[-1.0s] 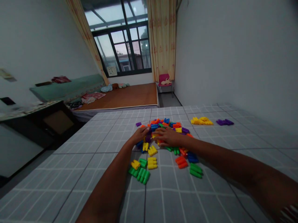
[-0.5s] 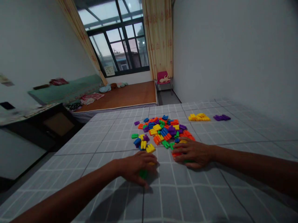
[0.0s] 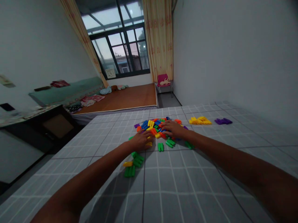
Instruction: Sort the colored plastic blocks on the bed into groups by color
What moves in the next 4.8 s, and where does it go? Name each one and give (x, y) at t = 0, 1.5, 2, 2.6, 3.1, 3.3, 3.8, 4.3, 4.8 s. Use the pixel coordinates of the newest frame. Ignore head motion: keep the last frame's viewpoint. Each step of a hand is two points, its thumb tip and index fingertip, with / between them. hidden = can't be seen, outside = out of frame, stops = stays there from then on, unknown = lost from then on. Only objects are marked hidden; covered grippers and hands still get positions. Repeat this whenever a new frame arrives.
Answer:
yellow plastic block: hidden (173, 126) (166, 130) (212, 110) (203, 109) (210, 112) (195, 124) stops
left hand: (151, 147)/(155, 142) (160, 127)/(162, 125) (164, 128)/(164, 127) (157, 124)/(157, 124) (157, 126)/(157, 126) (157, 126)/(157, 126) (157, 127)/(157, 126) stops
right hand: (163, 133)/(161, 131) (175, 125)/(172, 121) (167, 133)/(162, 126) (211, 112)/(209, 109) (203, 113)/(201, 109) (210, 115)/(207, 112) (196, 127)/(193, 123) (206, 116)/(203, 113) (202, 120)/(198, 115)

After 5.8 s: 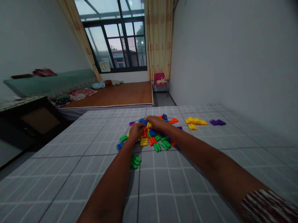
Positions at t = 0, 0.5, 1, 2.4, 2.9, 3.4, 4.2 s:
yellow plastic block: (149, 125) (203, 114) (204, 121) hidden (204, 131) stops
right hand: (149, 127)/(144, 123) (202, 114)/(203, 113) (205, 118)/(204, 121) (193, 131)/(194, 127) (191, 120)/(188, 114) (199, 125)/(197, 120) (190, 121)/(188, 117)

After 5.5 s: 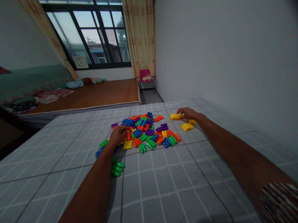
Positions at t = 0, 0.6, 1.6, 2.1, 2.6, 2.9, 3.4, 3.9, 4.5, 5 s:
yellow plastic block: (192, 121) (192, 121) (192, 121) (186, 121) (180, 120) (176, 120) stops
left hand: (127, 131)/(131, 129) (115, 131)/(117, 130) stops
right hand: (181, 119)/(178, 114) (134, 133)/(129, 132) (189, 112)/(186, 114) (186, 120)/(184, 114) (187, 119)/(188, 114) (178, 122)/(175, 117) (191, 127)/(185, 121) (187, 125)/(183, 119) (189, 118)/(186, 113) (190, 117)/(187, 113)

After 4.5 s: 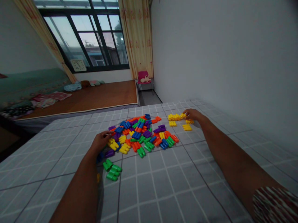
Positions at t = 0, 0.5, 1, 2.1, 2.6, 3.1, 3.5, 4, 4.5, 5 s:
yellow plastic block: (187, 128) (187, 128) (187, 128) (184, 124) (183, 124) (179, 124) stops
yellow plastic block: (189, 121) (189, 121) (186, 116) hidden hidden hidden hidden hidden hidden hidden
left hand: (113, 135)/(114, 134) (114, 135)/(114, 133) (114, 135)/(114, 133) (114, 135)/(115, 133) (114, 135)/(114, 134) (118, 135)/(118, 134) (120, 140)/(120, 137) (132, 145)/(136, 141) (127, 141)/(131, 140) (132, 139)/(134, 135)
right hand: (187, 119)/(183, 114) (187, 118)/(184, 114) (187, 119)/(186, 116) (183, 123)/(183, 121) (186, 127)/(183, 124) (182, 124)/(182, 122) (177, 121)/(177, 121) (157, 134)/(157, 133) (149, 147)/(140, 143) (153, 146)/(145, 140)

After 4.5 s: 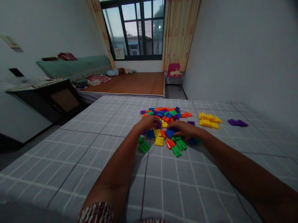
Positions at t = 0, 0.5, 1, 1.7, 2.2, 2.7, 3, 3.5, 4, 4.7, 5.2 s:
orange plastic block: hidden hidden hidden hidden hidden hidden hidden hidden hidden (177, 116) (226, 115)
left hand: (155, 125)/(158, 125) (159, 124)/(162, 122) (156, 126)/(156, 126) (155, 116)/(157, 116) (157, 120)/(160, 119) (172, 145)/(179, 137) (160, 136)/(162, 134) (169, 135)/(168, 127) (162, 129)/(163, 126) (164, 130)/(167, 128) (162, 130)/(166, 129)
right hand: (175, 136)/(167, 129) (180, 136)/(172, 128) (168, 121)/(164, 117) (176, 112)/(175, 113) (175, 122)/(170, 117) (195, 141)/(187, 125) (179, 128)/(173, 123) (174, 131)/(169, 127) (175, 111)/(173, 110) (179, 116)/(175, 113) (221, 120)/(220, 114)

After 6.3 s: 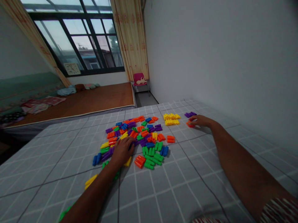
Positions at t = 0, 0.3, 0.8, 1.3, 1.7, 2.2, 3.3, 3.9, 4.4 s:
orange plastic block: hidden hidden hidden hidden hidden hidden (190, 119) (194, 124) (191, 126)
right hand: (190, 123)/(189, 121) (193, 126)/(189, 121) (190, 125)/(187, 120) (191, 129)/(187, 125) (191, 127)/(187, 123) (174, 118)/(172, 117) (193, 123)/(187, 118) (198, 127)/(191, 122) (157, 142)/(153, 138)

